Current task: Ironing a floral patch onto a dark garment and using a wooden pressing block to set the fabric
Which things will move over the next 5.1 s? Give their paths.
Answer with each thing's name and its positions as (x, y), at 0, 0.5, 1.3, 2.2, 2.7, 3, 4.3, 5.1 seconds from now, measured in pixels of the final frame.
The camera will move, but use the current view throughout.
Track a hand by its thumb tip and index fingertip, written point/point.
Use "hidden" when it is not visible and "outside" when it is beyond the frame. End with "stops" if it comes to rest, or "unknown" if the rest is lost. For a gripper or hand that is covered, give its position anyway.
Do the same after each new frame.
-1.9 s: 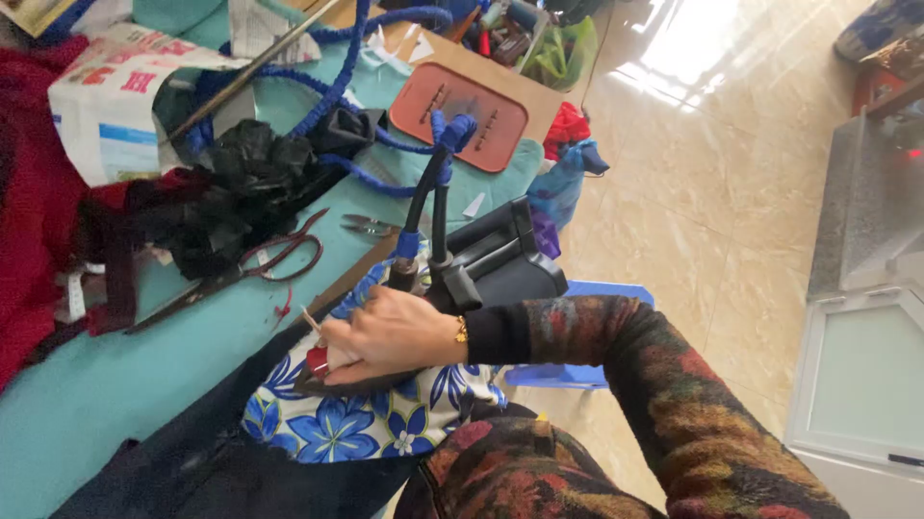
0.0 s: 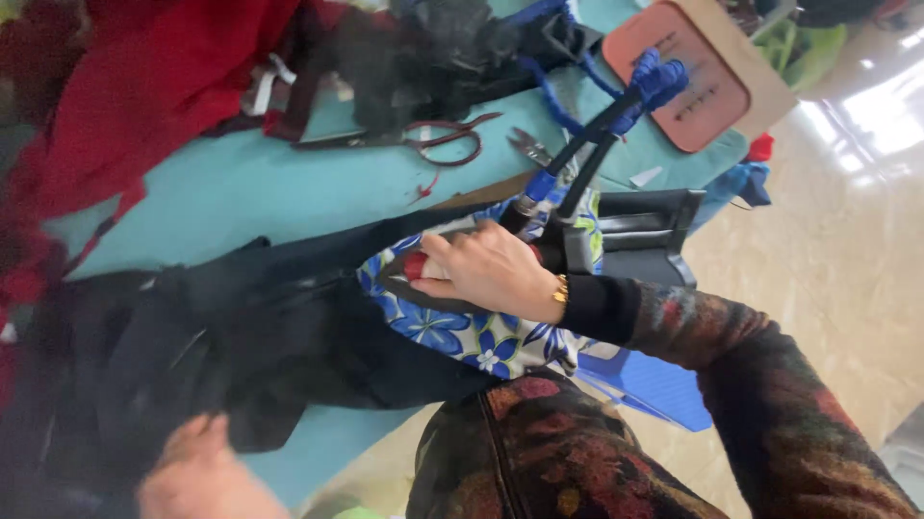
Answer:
steam iron with red handle: (474, 265) (495, 264) (430, 261) (439, 258) (450, 262) (468, 259) (416, 271) (542, 262)
left hand: (231, 408)/(229, 415) (418, 326)/(417, 311) (379, 324)/(386, 330) (367, 328)/(380, 334) (363, 336)/(372, 346) (400, 317)/(392, 314) (351, 334)/(321, 315) (402, 300)/(374, 284)
right hand: (415, 278)/(441, 252) (451, 267)/(481, 241) (370, 276)/(407, 249) (378, 278)/(419, 248) (386, 281)/(427, 247) (416, 273)/(450, 240) (373, 296)/(400, 261) (512, 271)/(541, 241)

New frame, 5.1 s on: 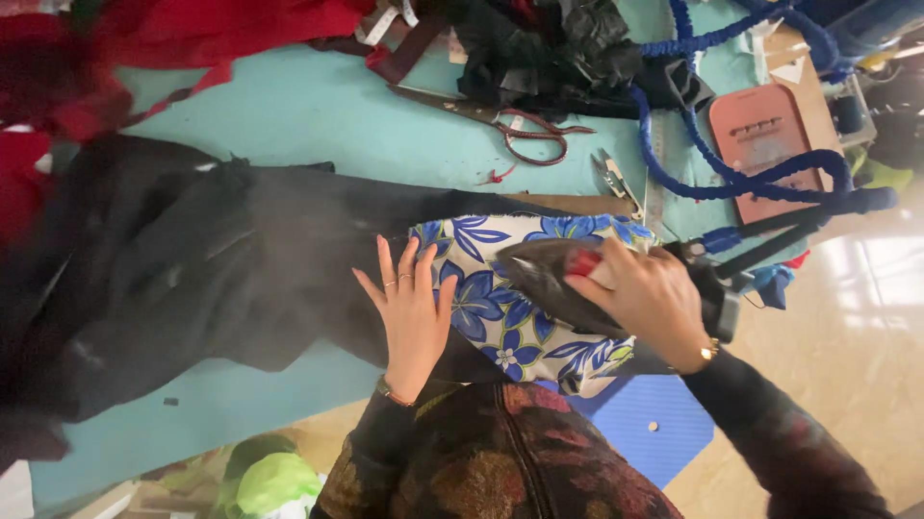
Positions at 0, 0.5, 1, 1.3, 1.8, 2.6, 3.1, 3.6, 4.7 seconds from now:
steam iron with red handle: (606, 285) (618, 273) (672, 290) (776, 295) (867, 188) (829, 192) stops
blue and white floral cloth: (513, 300) (513, 300) (513, 300) (513, 300) (513, 300) (573, 297) (425, 68) (390, 39) (390, 39)
left hand: (455, 272)/(433, 248) (447, 264)/(426, 239) (469, 261)/(451, 227) (478, 266)/(457, 229) (476, 273)/(436, 240) (482, 263)/(474, 267) (397, 17)/outside (514, 288)/(507, 237) (533, 302)/(532, 251)
right hand: (570, 283)/(610, 265) (573, 294)/(608, 263) (612, 298)/(635, 283) (706, 297)/(713, 276) (849, 171)/(836, 174) (674, 282)/(697, 234) (627, 325)/(652, 290) (535, 304)/(565, 254) (560, 265)/(568, 269)

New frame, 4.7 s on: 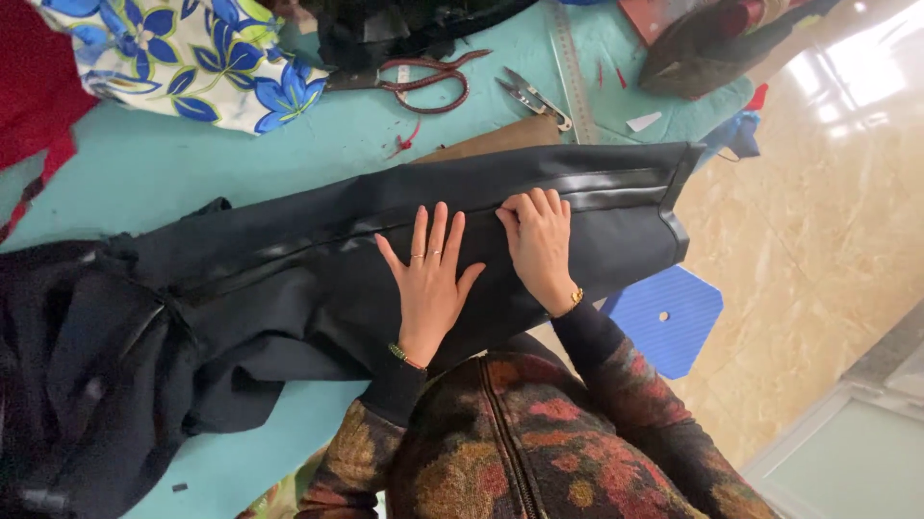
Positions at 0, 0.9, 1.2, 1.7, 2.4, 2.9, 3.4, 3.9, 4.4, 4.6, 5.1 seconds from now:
dark garment with leather trim: (318, 296) (318, 296) (318, 296) (318, 296) (318, 296) (318, 296) (318, 296) (318, 296) (320, 301) (299, 313) (285, 325)
left hand: (488, 262)/(465, 212) (449, 260)/(408, 218) (450, 260)/(409, 217) (478, 261)/(465, 221) (472, 264)/(465, 223) (470, 268)/(465, 228) (468, 266)/(465, 226) (427, 270)/(404, 227) (295, 273)/(262, 247) (223, 261)/(186, 233) (193, 270)/(172, 267)
right hand: (503, 213)/(511, 214) (547, 205)/(548, 206) (538, 203)/(548, 207) (514, 245)/(526, 212) (495, 217)/(506, 218) (550, 209)/(554, 215) (603, 205)/(606, 213) (547, 237)/(563, 193) (573, 181)/(577, 146) (559, 149)/(563, 136) (705, 154)/(712, 187)

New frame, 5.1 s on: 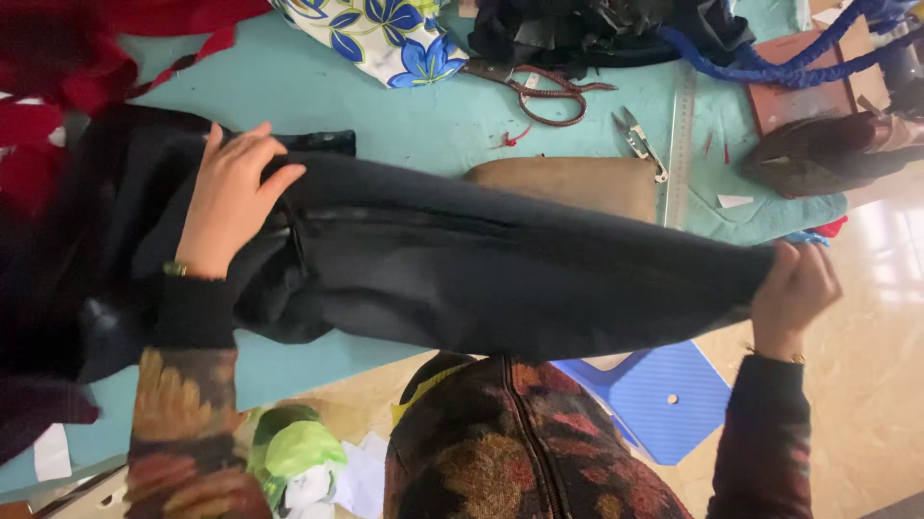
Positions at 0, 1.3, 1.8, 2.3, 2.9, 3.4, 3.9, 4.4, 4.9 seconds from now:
blue and white floral cloth: (375, 32) (375, 32) (375, 32) (375, 32) (375, 32) outside (523, 175) (563, 179) (516, 131)
dark garment with leather trim: (361, 248) (419, 200) (371, 212) stops
left hand: (297, 173)/(281, 163) (468, 104)/(449, 69) (483, 197)/(498, 160) (473, 207)/(474, 175) (476, 145)/(469, 131) (430, 52)/(431, 58) (626, 284)/(626, 261) (446, 161)/(469, 149) (516, 241)/(535, 227)
right hand: (793, 241)/(787, 275) (764, 244)/(770, 241) (604, 257)/(613, 212) (625, 258)/(639, 218) (632, 261)/(652, 220) (640, 261)/(664, 223) (592, 270)/(617, 252) (698, 182)/(693, 193) (758, 101)/(765, 134)

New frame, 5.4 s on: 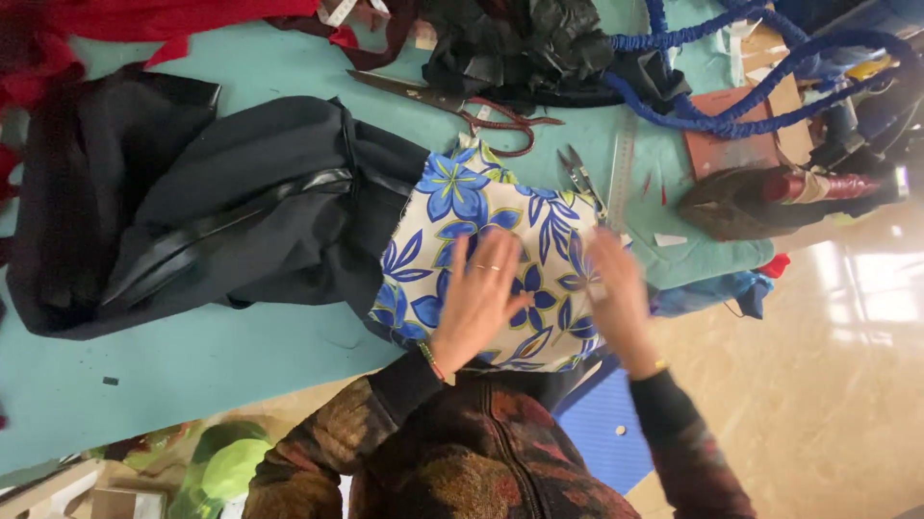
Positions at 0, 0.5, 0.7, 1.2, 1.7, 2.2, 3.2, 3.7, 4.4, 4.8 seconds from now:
steam iron with red handle: (777, 199) (773, 199) (774, 193) (622, 286) (496, 250) (528, 262) (498, 247) (513, 257) (522, 258) (494, 250)
left hand: (538, 300)/(519, 249) (516, 291)/(501, 237) (506, 281)/(493, 233) (462, 262)/(448, 215) (389, 205)/(376, 177) (260, 280)/(253, 268) (206, 258)/(179, 242) (246, 263)/(228, 249) (299, 252)/(301, 246) (329, 257)/(334, 250)
right hand: (580, 275)/(579, 240) (789, 205)/(803, 166) (775, 196)/(803, 182) (613, 272)/(621, 241) (453, 230)/(486, 207) (493, 243)/(529, 228) (467, 223)/(507, 211) (476, 238)/(519, 225) (483, 238)/(526, 224) (455, 231)/(496, 222)

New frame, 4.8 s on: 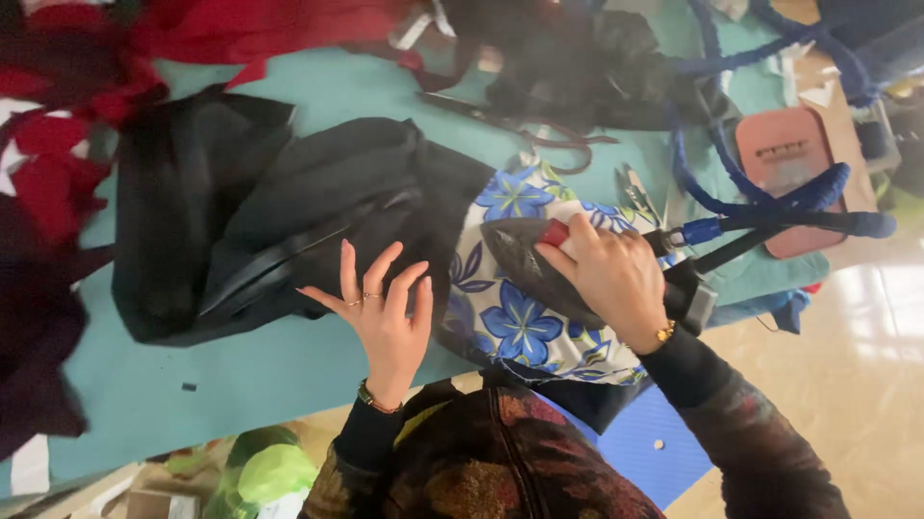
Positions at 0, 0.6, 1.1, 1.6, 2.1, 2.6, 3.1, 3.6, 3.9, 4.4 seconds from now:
steam iron with red handle: (575, 268) (576, 270) (580, 281) (591, 272) (592, 278) (633, 304) (800, 293) (834, 210) (845, 211) (845, 211)
blue and white floral cloth: (537, 285) (537, 285) (537, 285) (537, 285) (537, 285) (537, 285) (537, 285) (537, 285) (551, 277) (555, 77)
left hand: (422, 273)/(428, 267) (396, 284)/(402, 284) (450, 297)/(450, 289) (461, 294)/(457, 283) (474, 287)/(471, 276) (541, 271)/(534, 238) (582, 322)/(584, 270) (571, 335)/(569, 291) (571, 319)/(570, 315) (572, 36)/outside
right hand: (539, 249)/(580, 242) (548, 241)/(591, 240) (558, 255)/(600, 252) (565, 244)/(607, 244) (564, 254)/(604, 246) (623, 296)/(644, 295) (819, 262)/(804, 259) (852, 192)/(844, 184) (795, 240)/(844, 186) (713, 357)/(752, 334)

